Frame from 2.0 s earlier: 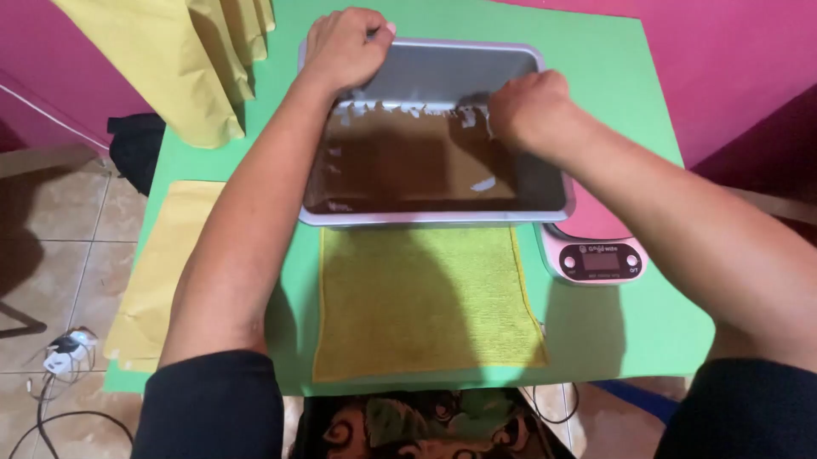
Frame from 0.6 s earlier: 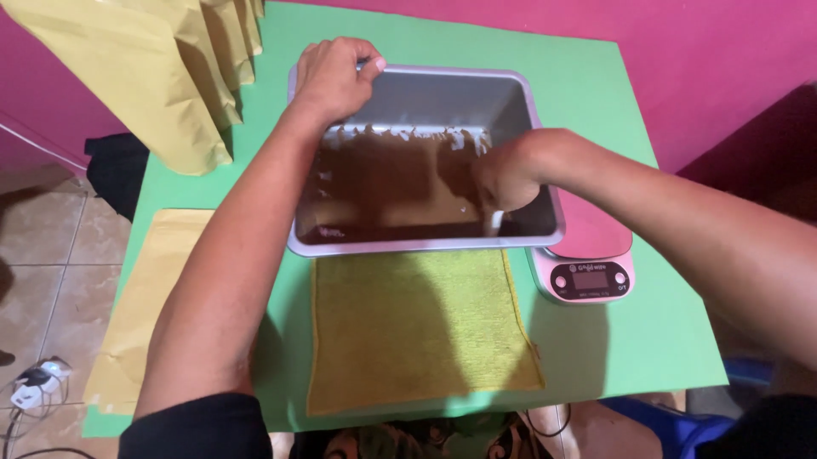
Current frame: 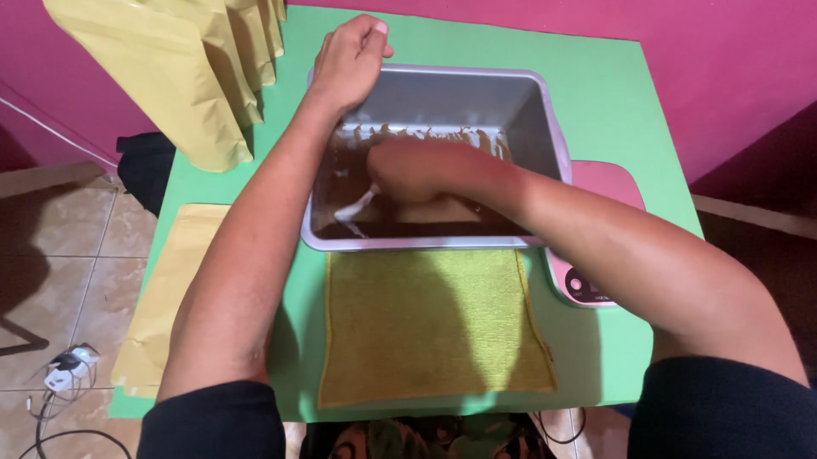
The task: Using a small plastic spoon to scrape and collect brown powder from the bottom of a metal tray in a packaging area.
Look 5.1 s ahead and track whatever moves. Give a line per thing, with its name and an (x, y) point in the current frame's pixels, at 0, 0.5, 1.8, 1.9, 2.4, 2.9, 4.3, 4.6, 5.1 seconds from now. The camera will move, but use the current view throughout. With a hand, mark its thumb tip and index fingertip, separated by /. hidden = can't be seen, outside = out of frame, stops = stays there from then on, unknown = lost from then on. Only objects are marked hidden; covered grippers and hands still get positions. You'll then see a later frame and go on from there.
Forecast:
small white plastic spoon: (355, 207) (365, 133) (511, 157) (502, 161) (486, 167) (491, 156) (481, 185) (428, 169) (426, 169)
left hand: (379, 29)/(389, 40) (379, 24)/(374, 54) (382, 37)/(383, 60) (383, 38)/(384, 59) (381, 56)/(389, 58) (380, 54)/(390, 61) (382, 52)/(392, 59) (380, 54)/(389, 63) (378, 46)/(389, 55)
right hand: (380, 191)/(391, 200) (381, 146)/(381, 140) (527, 130)/(520, 127) (502, 154)/(508, 143) (487, 171)/(492, 160) (503, 136)/(491, 118) (508, 182)/(488, 155) (439, 137)/(445, 152) (414, 170)/(413, 146)

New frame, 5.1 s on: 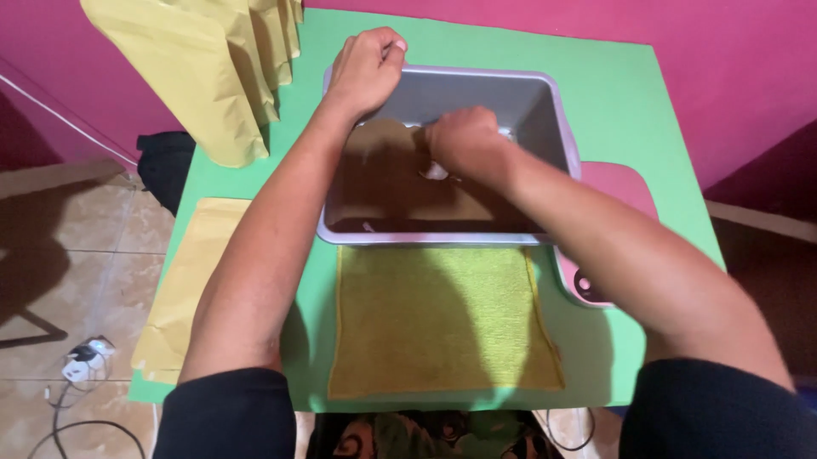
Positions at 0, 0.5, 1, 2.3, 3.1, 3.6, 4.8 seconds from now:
small white plastic spoon: (437, 170) (411, 164) (383, 179) (487, 163) (491, 177) (506, 197) (502, 176)
left hand: (394, 50)/(404, 59) (381, 25)/(392, 36) (382, 28)/(394, 43) (405, 64)/(400, 85) stops
right hand: (425, 170)/(424, 147) (417, 152)/(407, 146) (394, 150)/(403, 159) (523, 139)/(523, 157) (498, 163)/(513, 169) (514, 180)/(522, 185) (519, 150)/(524, 164)

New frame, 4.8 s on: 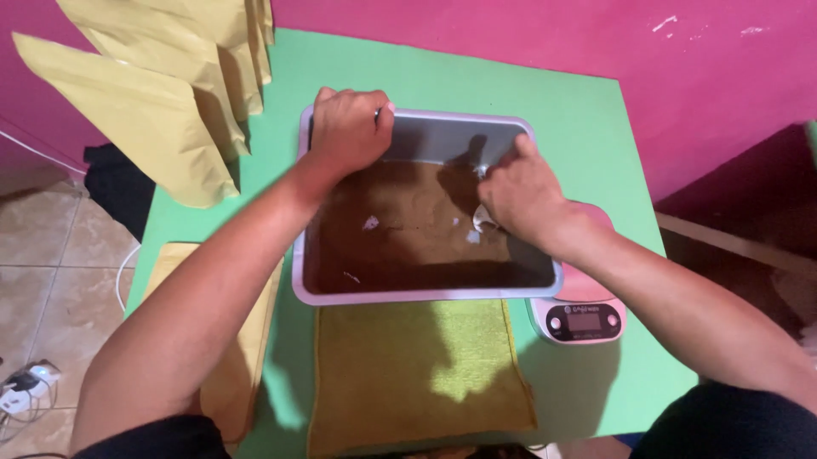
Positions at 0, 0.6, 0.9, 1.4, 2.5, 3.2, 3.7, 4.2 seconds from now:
small white plastic spoon: (483, 217) (462, 221) (465, 218) (460, 215) (442, 220) (431, 210) (429, 209) (439, 210)
right hand: (499, 193)/(504, 205) (477, 203)/(483, 211) (481, 193)/(494, 195) (480, 195)/(489, 202) (457, 204)/(462, 212) (437, 199)/(443, 203) (431, 197)/(438, 197) (450, 193)/(455, 201)

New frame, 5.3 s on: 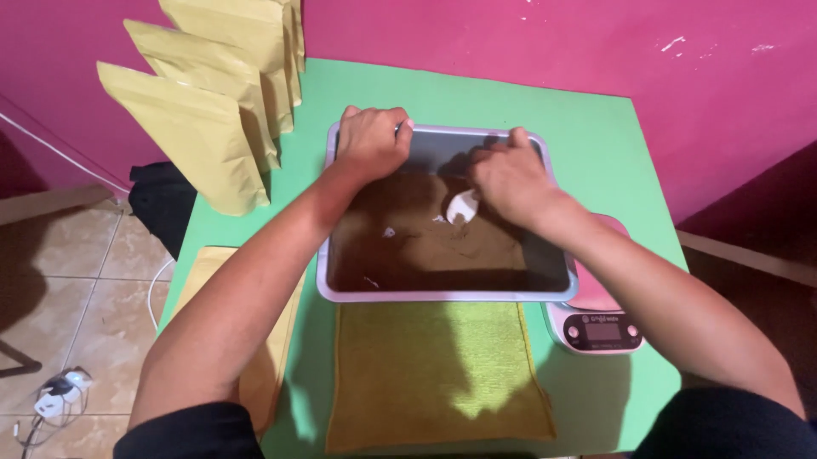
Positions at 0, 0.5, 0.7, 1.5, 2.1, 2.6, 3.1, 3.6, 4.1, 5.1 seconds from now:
small white plastic spoon: (463, 205) (453, 198) (449, 219) (443, 225) (416, 229) (360, 235) (371, 232) (382, 229) (392, 227) (427, 207)
left hand: (409, 124)/(403, 135) (408, 124)/(401, 134) (409, 123)/(402, 135) (407, 123)/(401, 135) (396, 102)/(392, 115) (366, 77)/(375, 93) (398, 117)/(393, 126) (417, 108)/(405, 119) (414, 106)/(403, 120) (426, 111)/(404, 130)
right hand: (476, 193)/(482, 187) (463, 185)/(468, 179) (456, 203)/(460, 209) (467, 208)/(472, 216) (435, 221)/(438, 230) (379, 222)/(385, 232) (419, 208)/(423, 215) (396, 223)/(410, 238) (400, 200)/(404, 215) (438, 169)/(438, 180)

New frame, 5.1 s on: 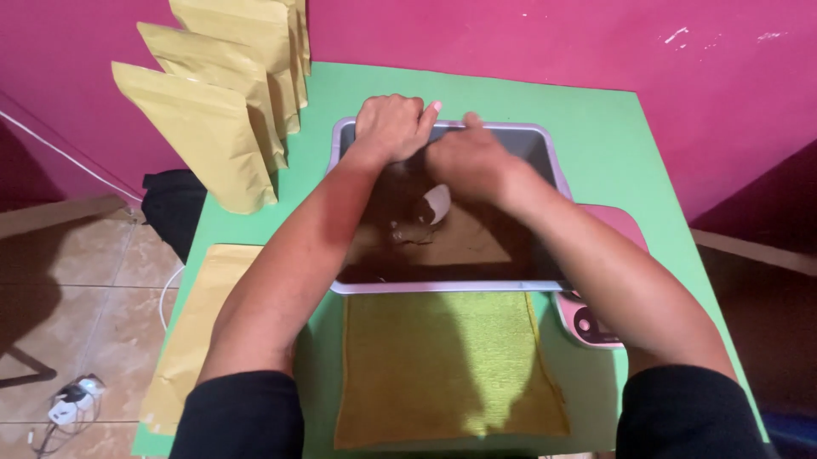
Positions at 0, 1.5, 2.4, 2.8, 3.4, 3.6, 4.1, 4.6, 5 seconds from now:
small white plastic spoon: (438, 201) (486, 189) (476, 198) (464, 229) (486, 194) (463, 214) (456, 218) (469, 230) (476, 225)
right hand: (448, 163)/(448, 175) (503, 165)/(501, 178) (492, 191)/(489, 180) (473, 216)/(469, 217) (499, 180)/(499, 177) (480, 209)/(477, 216) (480, 215)/(475, 214) (492, 218)/(493, 221) (490, 195)/(490, 207)

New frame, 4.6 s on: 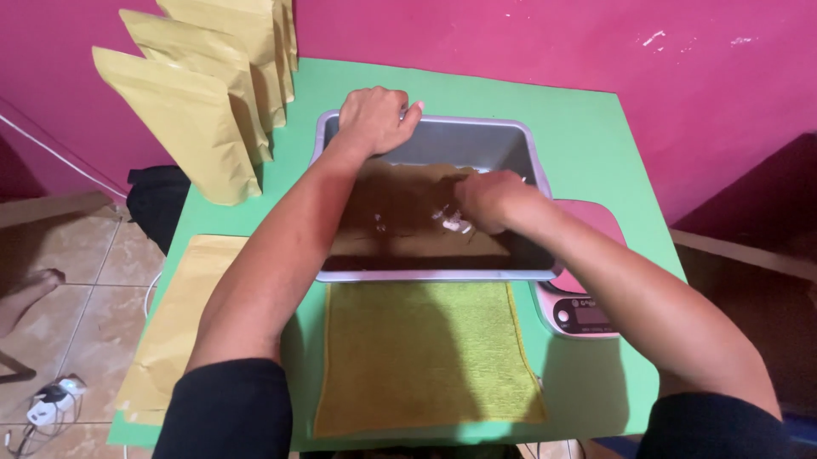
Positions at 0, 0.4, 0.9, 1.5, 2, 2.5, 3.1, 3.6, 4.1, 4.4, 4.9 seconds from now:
small white plastic spoon: (454, 222) (462, 218) (460, 208) (453, 214) (448, 218) (455, 208) (460, 228) (452, 229) (439, 225) (410, 201) (465, 136)
right hand: (477, 210)/(478, 214) (475, 188)/(475, 200) (467, 177)/(466, 192) (457, 193)/(463, 205) (455, 194)/(458, 206) (466, 193)/(470, 203) (472, 218)/(478, 221) (454, 207)/(461, 217) (447, 210)/(452, 218) (418, 179)/(418, 192) (436, 184)/(441, 193)

